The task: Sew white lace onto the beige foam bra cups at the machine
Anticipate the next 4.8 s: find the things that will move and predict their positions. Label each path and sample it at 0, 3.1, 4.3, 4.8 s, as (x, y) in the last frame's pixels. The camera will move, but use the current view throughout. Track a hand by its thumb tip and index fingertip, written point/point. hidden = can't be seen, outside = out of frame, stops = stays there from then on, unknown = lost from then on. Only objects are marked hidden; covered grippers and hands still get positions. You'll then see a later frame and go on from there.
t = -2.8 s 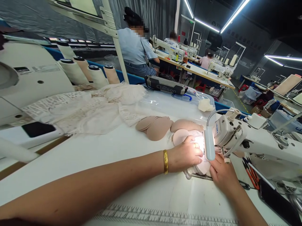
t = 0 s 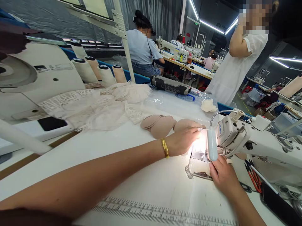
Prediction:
beige foam bra cup: (186, 125) (186, 125) (186, 125) (192, 128)
white lace piece: hidden (138, 177) (178, 166) (172, 169)
black thread snips: (246, 187) (206, 185) (242, 191) (242, 191)
left hand: (187, 144)/(189, 148) (168, 150)/(171, 145) (168, 160)/(173, 163) (184, 131)/(187, 126)
right hand: (213, 165)/(208, 163) (211, 196)/(209, 183) (185, 154)/(188, 157) (193, 158)/(193, 158)

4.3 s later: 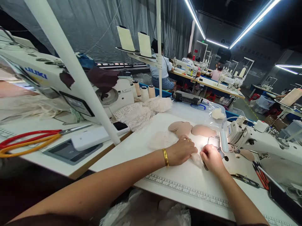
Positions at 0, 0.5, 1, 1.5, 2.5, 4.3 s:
beige foam bra cup: (204, 131) (205, 130) (202, 135) (192, 162) (210, 160) (208, 148)
white lace piece: (196, 159) (192, 161) (192, 160) (192, 171) (208, 164) (210, 159)
left hand: (189, 154)/(192, 157) (199, 133)/(201, 129) (194, 133)/(197, 130) (204, 165)/(209, 149) (206, 159)/(202, 163) unknown
right hand: (201, 151)/(203, 154) (207, 153)/(207, 154) (208, 152)/(206, 153) (206, 160)/(206, 156) (221, 164)/(213, 162) (221, 161)/(215, 159)

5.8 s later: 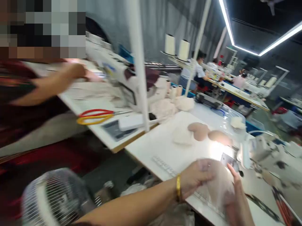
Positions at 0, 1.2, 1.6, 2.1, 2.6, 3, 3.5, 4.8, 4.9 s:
beige foam bra cup: (218, 182) (228, 180) (233, 176) (230, 175) (232, 176) (231, 174) (229, 161) (217, 142) (216, 142)
white lace piece: (218, 190) (240, 182) (247, 171) (240, 183) (243, 183) (242, 183) (239, 172) (226, 161) (225, 162)
left hand: (220, 179)/(223, 169) (230, 164)/(227, 166) (236, 187)/(237, 186) (216, 174)/(218, 179) (220, 177)/(222, 181) (220, 176)/(221, 180) (219, 166)/(220, 169) (263, 150)/(266, 150) (266, 151)/(268, 150)

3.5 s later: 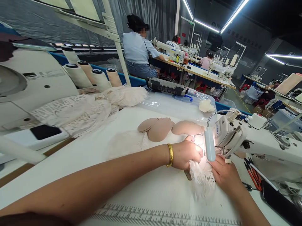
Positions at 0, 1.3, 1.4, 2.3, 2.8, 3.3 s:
beige foam bra cup: (199, 154) (182, 137) (181, 138) (182, 144) stops
white lace piece: (202, 178) (181, 171) (180, 173) (187, 178) (187, 178) (200, 171)
left hand: (189, 164)/(190, 167) (228, 136)/(231, 136) (232, 136)/(233, 135) (198, 175)/(198, 182) (230, 132)/(229, 139) (192, 169)/(201, 172)

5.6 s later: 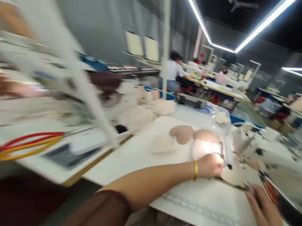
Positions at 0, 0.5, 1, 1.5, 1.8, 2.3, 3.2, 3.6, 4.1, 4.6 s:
beige foam bra cup: (204, 149) (204, 149) (204, 149) (204, 149) (204, 149) (204, 149) (204, 146) (207, 166) (210, 187) (208, 190)
white lace piece: hidden (221, 172) (203, 151) (203, 151) (203, 151) (203, 151) (209, 159) (204, 168) (207, 187) (206, 192)
black thread snips: (241, 187) (230, 178) (241, 179) (254, 180) stops
left hand: (221, 171)/(217, 173) (220, 167)/(217, 170) (218, 157)/(215, 159) (218, 158)/(215, 161) (219, 158)/(216, 162) (219, 157)/(217, 163) (208, 166)/(206, 161) (206, 163)/(206, 167) (200, 169)/(209, 177) (205, 168)/(207, 173)

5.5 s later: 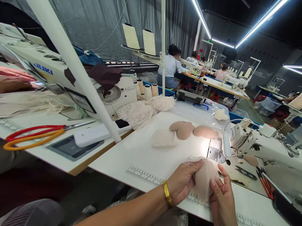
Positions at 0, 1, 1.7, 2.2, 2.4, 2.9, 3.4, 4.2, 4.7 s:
beige foam bra cup: (206, 179) (206, 164) (214, 167) (217, 167) (217, 167) (217, 165) (215, 155) (213, 150) (211, 148)
white lace piece: (204, 181) (205, 164) (213, 188) (217, 186) (218, 187) (217, 183) (217, 173) (217, 166) (217, 163)
left hand: (206, 160)/(207, 164) (208, 149)/(207, 151) (203, 170)/(206, 177) (206, 168)/(209, 174) (206, 169)/(210, 176) (207, 168)/(210, 173) (206, 162)/(208, 164) (211, 158)/(209, 160) (206, 158)/(210, 159)
right hand: (214, 178)/(219, 164) (210, 182)/(217, 162) (226, 167)/(217, 165) (228, 166)/(220, 162) (228, 166)/(219, 160) (228, 165)/(219, 159) (229, 165)/(222, 163) (232, 162)/(227, 156) (228, 165)/(225, 158)

